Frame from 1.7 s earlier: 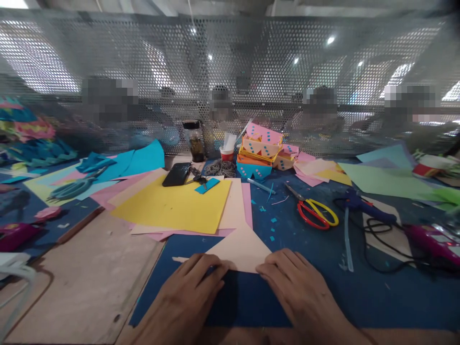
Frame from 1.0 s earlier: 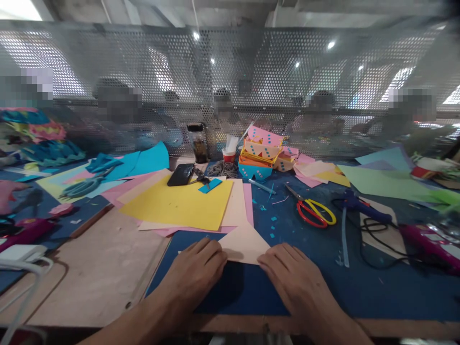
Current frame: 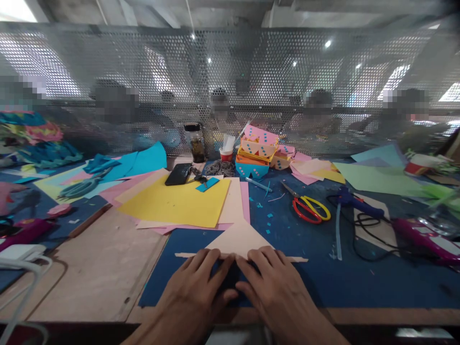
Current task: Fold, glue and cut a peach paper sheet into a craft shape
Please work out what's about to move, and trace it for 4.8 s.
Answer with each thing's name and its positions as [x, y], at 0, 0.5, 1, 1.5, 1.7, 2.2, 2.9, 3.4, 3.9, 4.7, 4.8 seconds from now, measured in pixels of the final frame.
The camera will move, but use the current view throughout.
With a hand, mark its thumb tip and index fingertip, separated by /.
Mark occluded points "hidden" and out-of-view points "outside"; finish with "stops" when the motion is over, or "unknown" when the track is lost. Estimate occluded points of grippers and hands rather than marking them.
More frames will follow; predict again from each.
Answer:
peach triangular folded paper: [241, 241] [240, 243] [243, 245] [244, 248] [242, 252] [235, 261] [245, 268] [260, 276] [246, 264] [239, 257] [239, 258]
left hand: [234, 285]/[234, 258] [222, 297]/[222, 260] [211, 295]/[214, 259] [207, 302]/[208, 260] [203, 294]/[205, 256] [213, 299]/[221, 279] [237, 273]/[238, 270] [242, 261]/[243, 266] [232, 237]/[234, 244] [234, 231]/[236, 236] [235, 230]/[237, 235]
right hand: [240, 283]/[237, 259] [266, 276]/[257, 260] [293, 274]/[283, 261] [295, 275]/[285, 262] [294, 277]/[286, 267] [295, 303]/[287, 301] [289, 277]/[284, 258] [250, 248]/[241, 239] [249, 230]/[242, 231] [246, 232]/[244, 227] [247, 231]/[245, 231]

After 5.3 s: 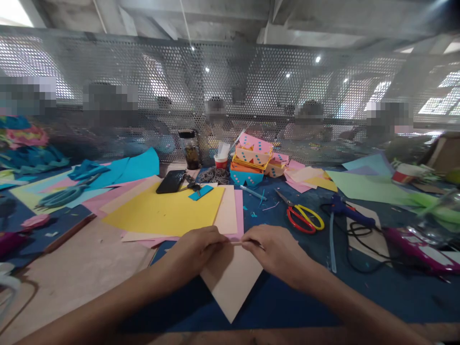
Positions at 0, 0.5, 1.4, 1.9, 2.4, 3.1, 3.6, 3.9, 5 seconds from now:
left hand: [221, 242]/[227, 250] [218, 243]/[225, 246] [223, 245]/[225, 245] [223, 252]/[225, 255] [222, 253]/[225, 256] [216, 257]/[218, 252] [224, 260]/[224, 251] [221, 257]/[219, 255] [219, 251]/[219, 254]
right hand: [245, 244]/[242, 248] [246, 242]/[241, 245] [239, 242]/[239, 243] [241, 248]/[241, 252] [239, 249]/[241, 253] [239, 250]/[246, 253] [238, 251]/[248, 257] [242, 252]/[248, 253] [292, 221]/[291, 225]

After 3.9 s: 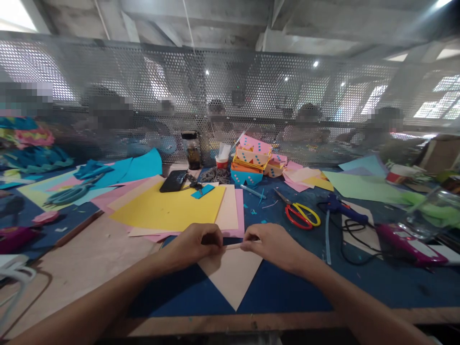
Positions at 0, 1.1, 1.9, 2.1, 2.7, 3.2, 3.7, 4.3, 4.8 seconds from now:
dark blue hot glue gun: [339, 207] [339, 207] [336, 205] [339, 203] [324, 214] [268, 237] [262, 240] [256, 224] [257, 224]
left hand: [224, 249]/[222, 248] [222, 245]/[221, 247] [218, 243]/[222, 245] [216, 242]/[224, 244] [221, 242]/[222, 245] [222, 241]/[221, 241] [222, 240]/[224, 241] [217, 242]/[221, 242] [211, 243]/[217, 245]
right hand: [243, 245]/[248, 246] [290, 217]/[289, 221] [345, 213]/[344, 203] [346, 210]/[348, 202] [315, 225]/[314, 215] [271, 254]/[266, 247] [265, 254]/[260, 245] [253, 238]/[247, 233] [252, 238]/[248, 235]

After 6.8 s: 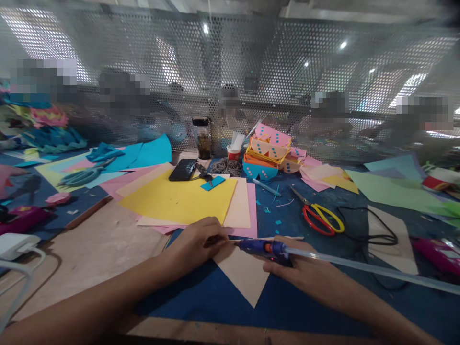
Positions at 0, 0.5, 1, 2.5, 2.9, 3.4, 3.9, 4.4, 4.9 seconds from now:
dark blue hot glue gun: [266, 249] [271, 250] [276, 250] [301, 250] [310, 249] [300, 248] [357, 205] [348, 209] [354, 211]
right hand: [264, 265]/[261, 251] [270, 263]/[263, 247] [275, 264]/[267, 244] [296, 268]/[287, 255] [300, 261]/[299, 255] [317, 263]/[307, 244] [360, 217]/[362, 205] [358, 216]/[356, 204] [261, 246]/[258, 244]

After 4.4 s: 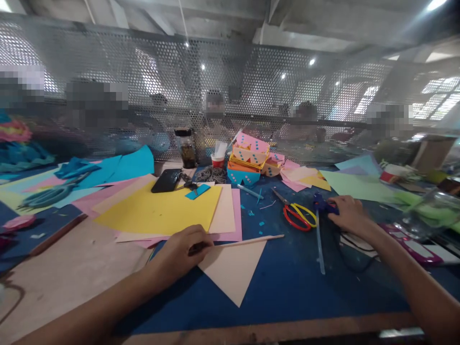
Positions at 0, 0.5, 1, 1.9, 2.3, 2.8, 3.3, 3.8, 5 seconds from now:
left hand: [206, 246]/[212, 250] [209, 245]/[217, 245] [210, 246]/[214, 249] [209, 250]/[218, 252] [205, 252]/[218, 253] [208, 261]/[217, 259] [211, 263]/[221, 260] [212, 261]/[227, 255] [198, 261]/[218, 257]
right hand: [330, 211]/[328, 200] [245, 247]/[243, 246] [249, 242]/[247, 244] [250, 250]/[249, 252] [251, 255]/[249, 256] [252, 259]/[248, 259] [246, 258]/[239, 255] [246, 258]/[240, 255] [254, 254]/[251, 256]

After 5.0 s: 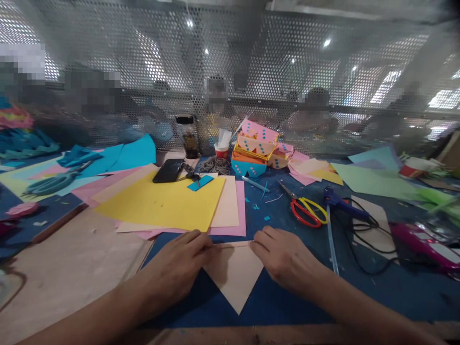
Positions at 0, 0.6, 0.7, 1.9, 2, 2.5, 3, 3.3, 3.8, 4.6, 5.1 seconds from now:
peach triangular folded paper: [235, 270] [234, 270] [234, 270] [234, 268] [234, 267] [230, 265] [229, 266] [229, 265] [227, 256] [228, 261] [227, 262]
left hand: [199, 256]/[220, 252] [181, 259]/[202, 254] [183, 258]/[202, 254] [211, 241]/[210, 244] [211, 240]/[209, 243] [202, 239]/[204, 240] [198, 241]/[198, 242] [196, 240]/[196, 243] [194, 237]/[193, 241] [197, 241]/[197, 244] [199, 248]/[206, 248]
right hand: [259, 251]/[255, 252] [261, 249]/[258, 254] [261, 249]/[259, 254] [254, 237]/[255, 239] [254, 236]/[256, 239] [253, 235]/[260, 240] [253, 234]/[262, 240] [254, 232]/[262, 239] [257, 266]/[247, 260] [246, 280]/[245, 277] [244, 280]/[245, 278]

